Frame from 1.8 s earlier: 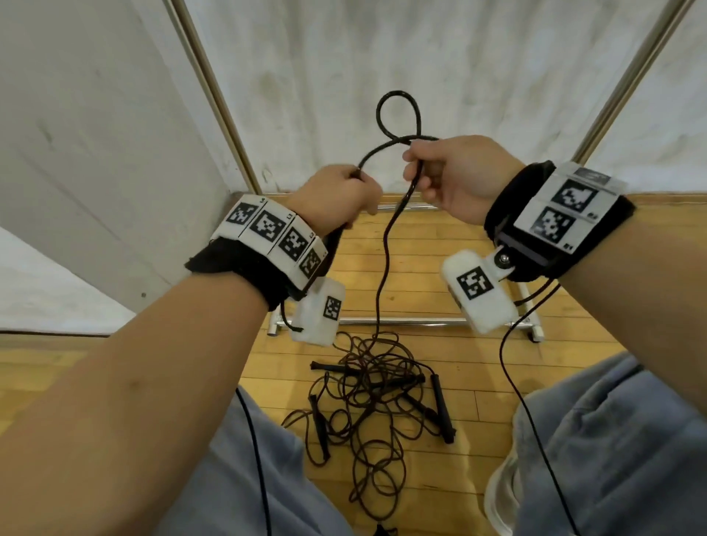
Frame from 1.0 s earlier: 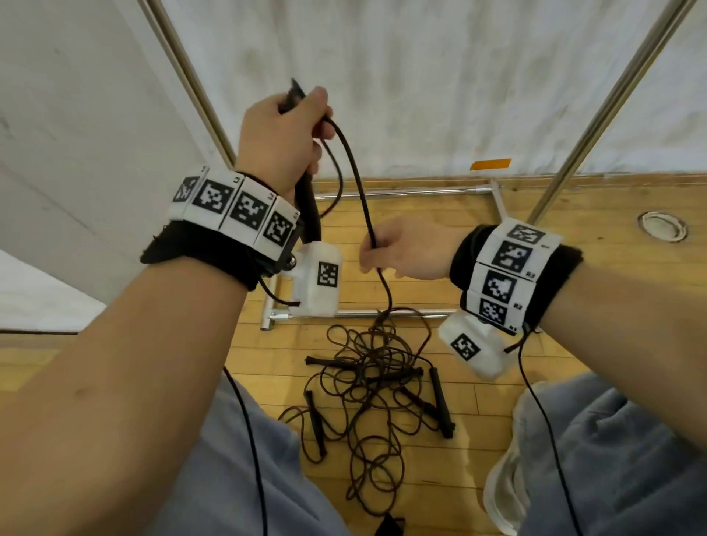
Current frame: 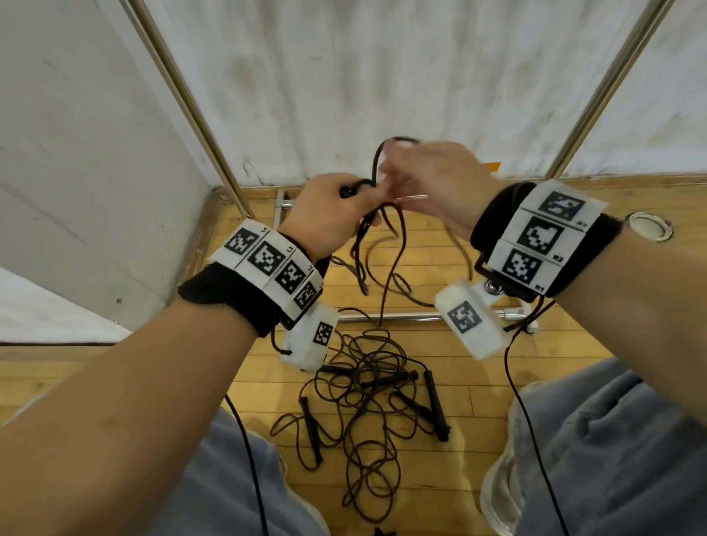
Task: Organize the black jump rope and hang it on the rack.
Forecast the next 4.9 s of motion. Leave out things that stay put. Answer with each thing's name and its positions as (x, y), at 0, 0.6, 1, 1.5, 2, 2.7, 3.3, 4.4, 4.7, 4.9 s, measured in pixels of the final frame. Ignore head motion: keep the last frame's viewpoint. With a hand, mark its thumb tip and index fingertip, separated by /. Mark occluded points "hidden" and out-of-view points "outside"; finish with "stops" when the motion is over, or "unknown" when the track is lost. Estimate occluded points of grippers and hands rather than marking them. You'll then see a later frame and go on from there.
black jump rope: (359, 210) (293, 194) (365, 210) (348, 208) (378, 224) (311, 216) (351, 222) (364, 215) (351, 233) (361, 248)
left hand: (383, 189)/(376, 212) (293, 164)/(292, 179) (383, 212)/(373, 229) (363, 158)/(366, 180) (398, 236)/(393, 246) (342, 150)/(349, 150) (375, 152)/(383, 180) (363, 182)/(362, 203) (380, 190)/(379, 193) (376, 246)/(386, 223)
right hand: (384, 142)/(378, 172) (380, 173)/(375, 192) (417, 134)/(402, 148) (357, 269)/(356, 276) (410, 137)/(406, 162) (382, 201)/(381, 220) (383, 156)/(374, 191) (394, 175)/(380, 181) (368, 220)/(364, 232) (381, 194)/(381, 211)

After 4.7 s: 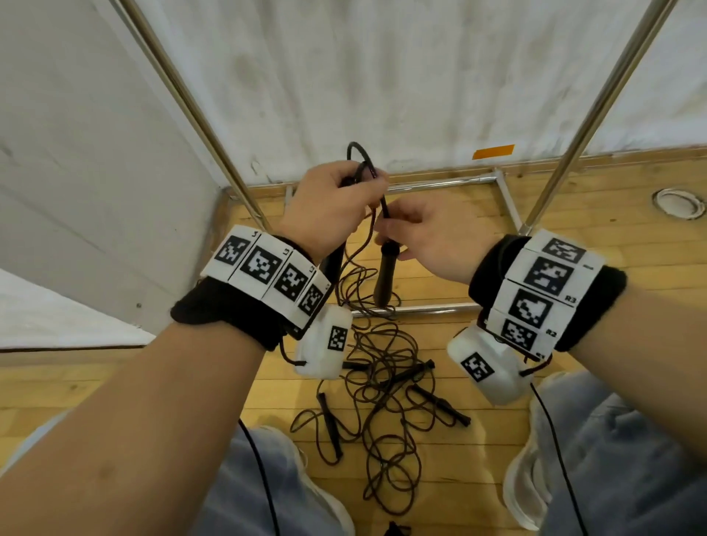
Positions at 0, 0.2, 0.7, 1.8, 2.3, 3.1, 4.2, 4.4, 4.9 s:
black jump rope: (359, 232) (370, 246) (380, 208) (360, 206) (361, 187) (304, 139) (270, 144) (288, 187) (365, 247)
left hand: (386, 186)/(386, 189) (385, 244)/(395, 220) (382, 226)/(384, 207) (366, 224)/(366, 220) (361, 217)/(354, 192) (344, 153)/(333, 157) (279, 161)/(269, 149) (309, 197)/(287, 205) (347, 263)/(347, 259)
right hand: (376, 217)/(372, 230) (388, 190)/(389, 207) (386, 157)/(388, 203) (380, 153)/(406, 186) (412, 122)/(415, 151) (376, 165)/(365, 200) (355, 237)/(381, 256) (364, 215)/(399, 233) (360, 177)/(375, 199)

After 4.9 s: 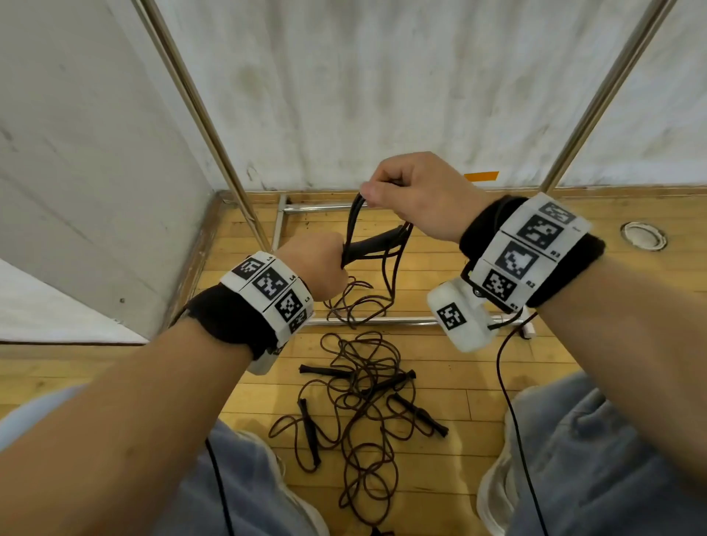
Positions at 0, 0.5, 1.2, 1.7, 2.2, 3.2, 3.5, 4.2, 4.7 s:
black jump rope: (359, 250) (370, 220) (323, 161) (332, 203) (335, 203) (375, 237) (366, 196) (341, 144) (282, 161)
left hand: (340, 265)/(340, 262) (354, 254)/(365, 241) (336, 200)/(329, 183) (334, 238)/(325, 215) (329, 221)/(322, 211) (367, 255)/(369, 239) (364, 220)/(365, 196) (353, 173)/(344, 171) (286, 186)/(278, 164)
right hand: (360, 183)/(372, 205) (401, 173)/(403, 187) (351, 195)/(373, 240) (338, 223)/(352, 256) (318, 234)/(355, 258) (380, 177)/(421, 203) (372, 193)/(388, 209) (348, 217)/(345, 237) (335, 213)/(368, 240)

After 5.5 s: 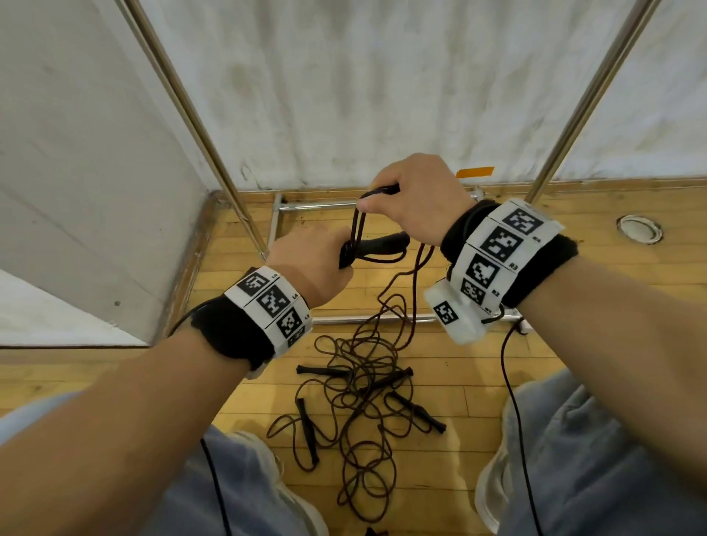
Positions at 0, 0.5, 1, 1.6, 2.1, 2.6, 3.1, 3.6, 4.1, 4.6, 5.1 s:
black jump rope: (359, 249) (360, 234) (331, 170) (342, 158) (296, 184) (351, 247) (364, 233) (330, 171) (331, 176) (328, 191) (357, 229)
left hand: (347, 257)/(348, 247) (359, 249)/(363, 219) (337, 187)/(338, 165) (348, 172)/(342, 174) (300, 194)/(293, 180) (368, 261)/(355, 247) (364, 240)/(368, 228) (338, 175)/(328, 173) (344, 182)/(336, 170) (332, 201)/(320, 179) (348, 242)/(348, 221)
right hand: (354, 195)/(376, 205) (362, 188)/(370, 216) (350, 187)/(369, 227) (337, 222)/(332, 231) (332, 214)/(366, 243) (345, 201)/(362, 231) (370, 180)/(388, 210) (358, 186)/(351, 215) (351, 216)/(333, 219) (356, 221)/(371, 237) (367, 200)/(378, 227)

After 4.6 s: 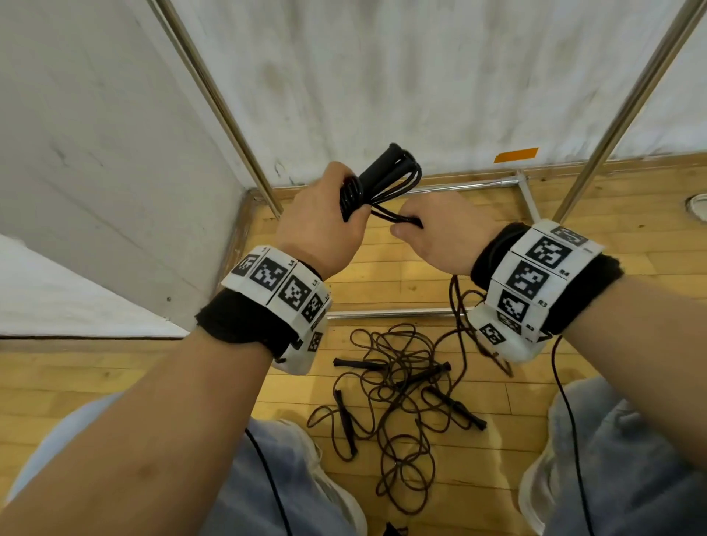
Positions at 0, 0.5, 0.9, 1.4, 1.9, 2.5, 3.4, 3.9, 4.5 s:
black jump rope: (362, 189) (393, 227) (414, 225) (410, 192) (395, 153) (367, 143) (420, 229) (410, 194) (308, 122)
left hand: (366, 199)/(354, 176) (383, 239)/(383, 217) (426, 232)/(404, 238) (422, 206)/(410, 197) (405, 161)/(402, 149) (378, 151)/(366, 135) (434, 244)/(423, 228) (428, 204)/(413, 190) (321, 123)/(311, 121)
right hand: (392, 218)/(408, 234) (402, 196)/(415, 224) (405, 168)/(425, 197) (420, 178)/(422, 196) (403, 170)/(403, 204) (395, 174)/(394, 204) (408, 166)/(436, 192) (423, 180)/(441, 207) (406, 245)/(410, 254)

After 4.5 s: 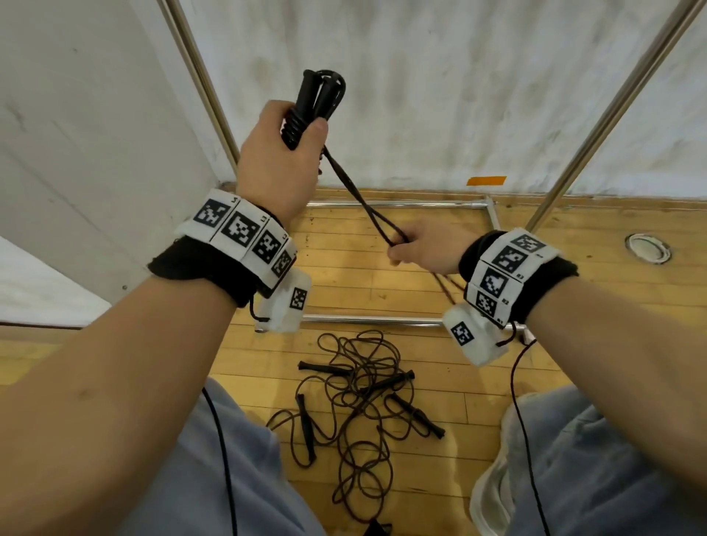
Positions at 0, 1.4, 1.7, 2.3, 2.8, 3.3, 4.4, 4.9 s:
black jump rope: (303, 116) (234, 148) (226, 172) (346, 201) (332, 182) (357, 227) (386, 145) (368, 148)
left hand: (316, 119)/(306, 116) (243, 151)/(227, 155) (234, 175)/(221, 183) (364, 176)/(366, 188) (340, 189)/(332, 176) (361, 242)/(351, 229) (404, 148)/(382, 155) (381, 155)/(354, 143)
right hand: (386, 248)/(389, 258) (460, 165)/(439, 196) (493, 151)/(469, 173) (330, 240)/(325, 230) (362, 223)/(372, 237) (367, 214)/(376, 232) (404, 154)/(401, 186) (377, 185)/(397, 209)

